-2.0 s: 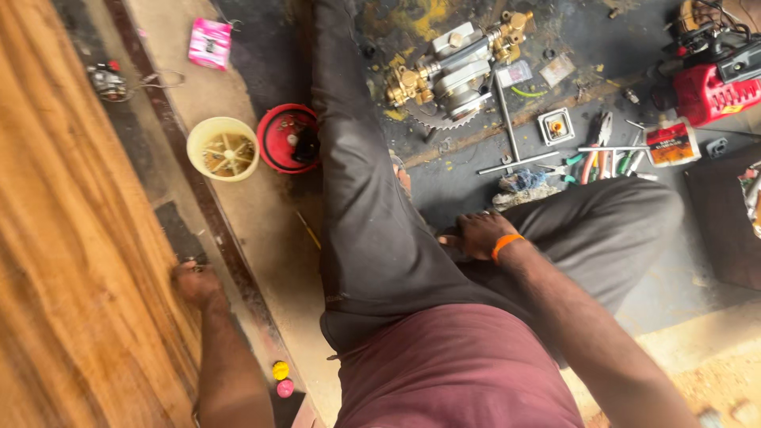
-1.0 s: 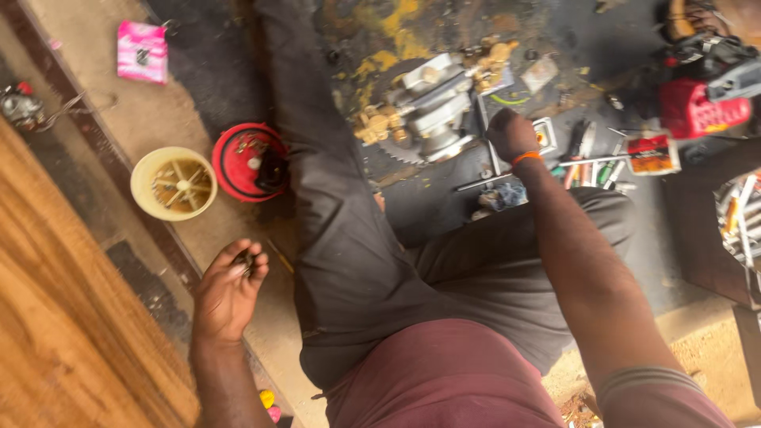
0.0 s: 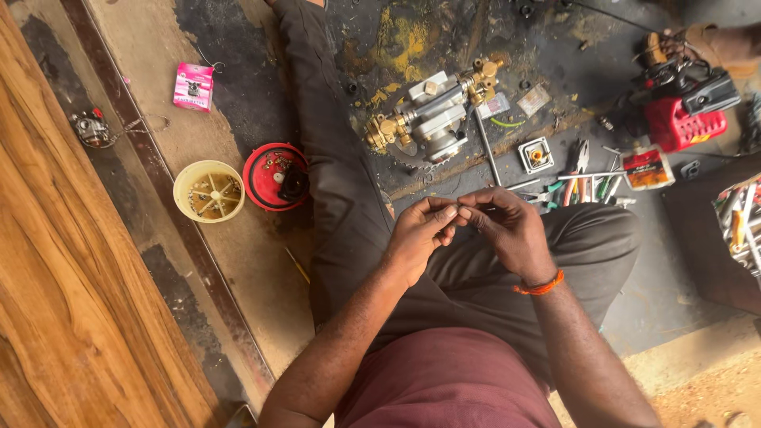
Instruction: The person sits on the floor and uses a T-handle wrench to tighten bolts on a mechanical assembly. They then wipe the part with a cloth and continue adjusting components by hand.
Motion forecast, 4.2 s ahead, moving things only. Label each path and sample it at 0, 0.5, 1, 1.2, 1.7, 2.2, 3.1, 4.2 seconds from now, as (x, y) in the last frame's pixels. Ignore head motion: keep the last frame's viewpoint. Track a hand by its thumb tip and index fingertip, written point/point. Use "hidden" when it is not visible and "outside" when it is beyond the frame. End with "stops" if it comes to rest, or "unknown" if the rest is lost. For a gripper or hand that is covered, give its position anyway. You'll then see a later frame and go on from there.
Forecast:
handful of small bolts: (455, 215) (421, 216) (413, 219) (413, 219) (414, 221) (414, 220) (417, 219) hidden
left hand: (453, 210)/(456, 208) (421, 193)/(430, 203) (413, 197)/(423, 208) (414, 197)/(424, 208) (414, 198)/(424, 209) (414, 198)/(424, 209) (416, 196)/(424, 208) (419, 193)/(426, 205)
right hand: (465, 213)/(461, 198) (484, 135)/(485, 128) (486, 95)/(492, 86) (481, 92)/(491, 86) (478, 94)/(493, 86) (483, 90)/(494, 92) (483, 92)/(497, 94) (485, 87)/(500, 89)

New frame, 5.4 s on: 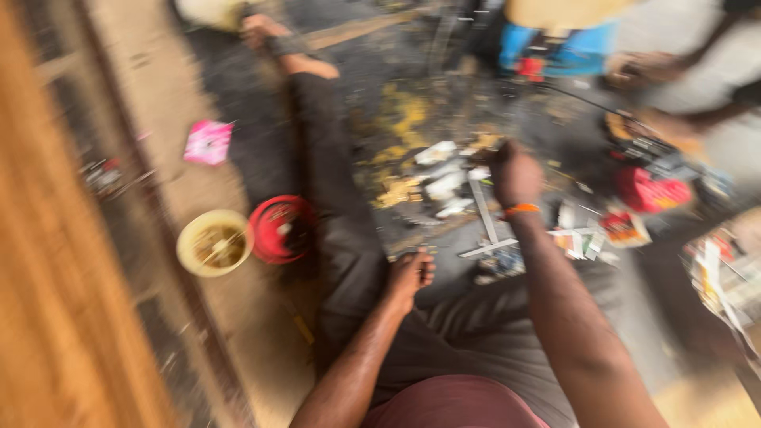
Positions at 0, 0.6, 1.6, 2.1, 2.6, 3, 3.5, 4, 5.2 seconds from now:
right hand: (490, 157)/(501, 151) (479, 148)/(494, 148) (470, 221)/(468, 213) (442, 264)/(438, 255) (488, 136)/(491, 129) (480, 144)/(489, 137) (461, 139)/(478, 141) (480, 146)/(491, 139) (479, 120)/(482, 125)

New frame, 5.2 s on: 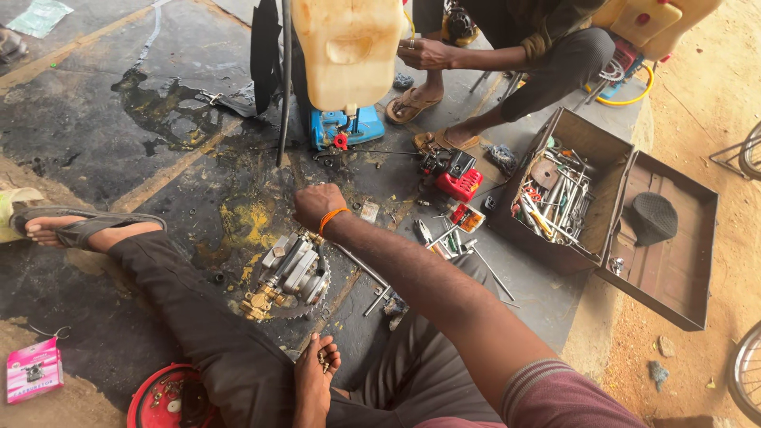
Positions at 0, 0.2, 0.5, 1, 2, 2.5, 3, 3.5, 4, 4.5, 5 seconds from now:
handful of small bolts: (325, 358) (324, 357) (323, 357) (323, 359) hidden hidden hidden (337, 375) (337, 391) hidden hidden
left hand: (314, 334)/(330, 338) (313, 336)/(330, 339) (311, 334)/(328, 337) (313, 335)/(330, 340) (302, 345)/(316, 343) (242, 311)/(240, 302) (306, 335)/(298, 337) (334, 370)/(336, 351) (331, 376)/(339, 365) (257, 367)/(260, 354) (283, 333)/(278, 326)
right hand: (305, 207)/(310, 209) (305, 208)/(312, 214) (305, 206)/(311, 211) (303, 213)/(311, 210) (310, 222)/(322, 215) (296, 251)/(304, 228) (332, 295)/(315, 263) (341, 380)/(330, 368) (347, 340)/(334, 335) (313, 305)/(309, 302) (316, 308)/(312, 302)

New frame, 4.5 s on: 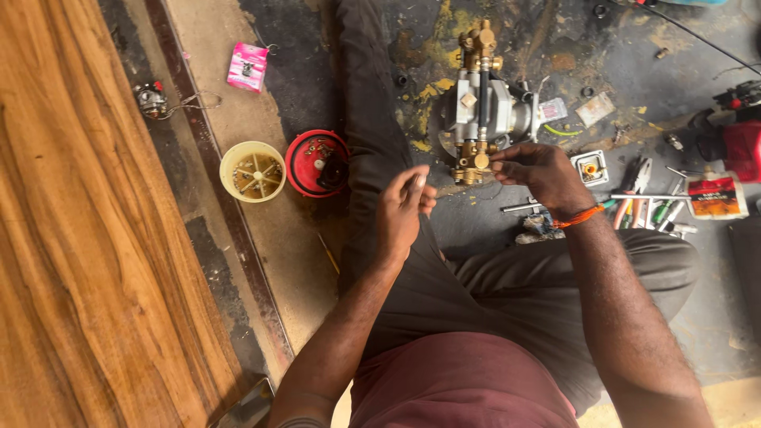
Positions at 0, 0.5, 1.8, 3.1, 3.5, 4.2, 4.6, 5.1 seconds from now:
long T-handle socket wrench: (650, 199) (650, 199) (650, 199) (650, 199) (650, 199) (650, 199) (663, 212) outside
left hand: (421, 178)/(426, 171) (462, 168)/(460, 158) (473, 167)/(474, 160) (476, 169)/(476, 160) (437, 164)/(436, 151) (406, 203)/(359, 183) (409, 203)/(363, 182) (437, 183)/(412, 157)
right hand: (499, 164)/(495, 160) (495, 170)/(492, 163) (501, 168)/(501, 167) (502, 170)/(511, 164) (584, 207)/(603, 194) (651, 283)/(660, 282) (664, 280)/(663, 281) outside

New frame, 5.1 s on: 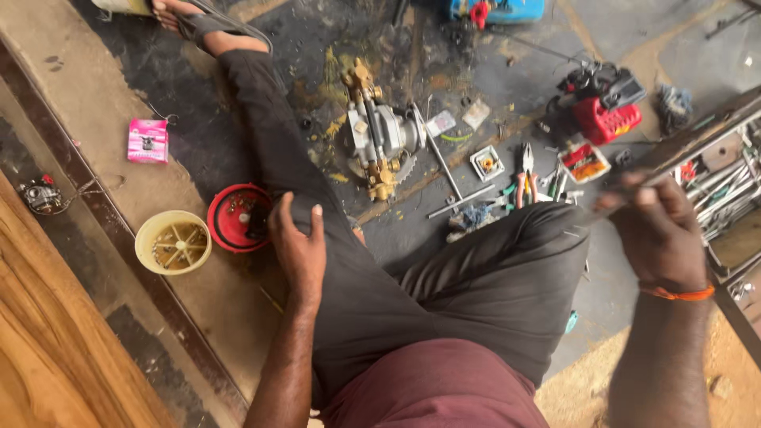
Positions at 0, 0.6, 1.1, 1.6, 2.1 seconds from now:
long T-handle socket wrench: (678, 152) (444, 135) (438, 144) (409, 160) (424, 153)
left hand: (318, 214)/(287, 199) (338, 215)/(321, 194) (369, 214)/(352, 194) stops
right hand: (632, 192)/(622, 185) (379, 177)/(381, 166) (372, 189)/(371, 179) (361, 186)/(376, 180) (370, 172)/(380, 164)

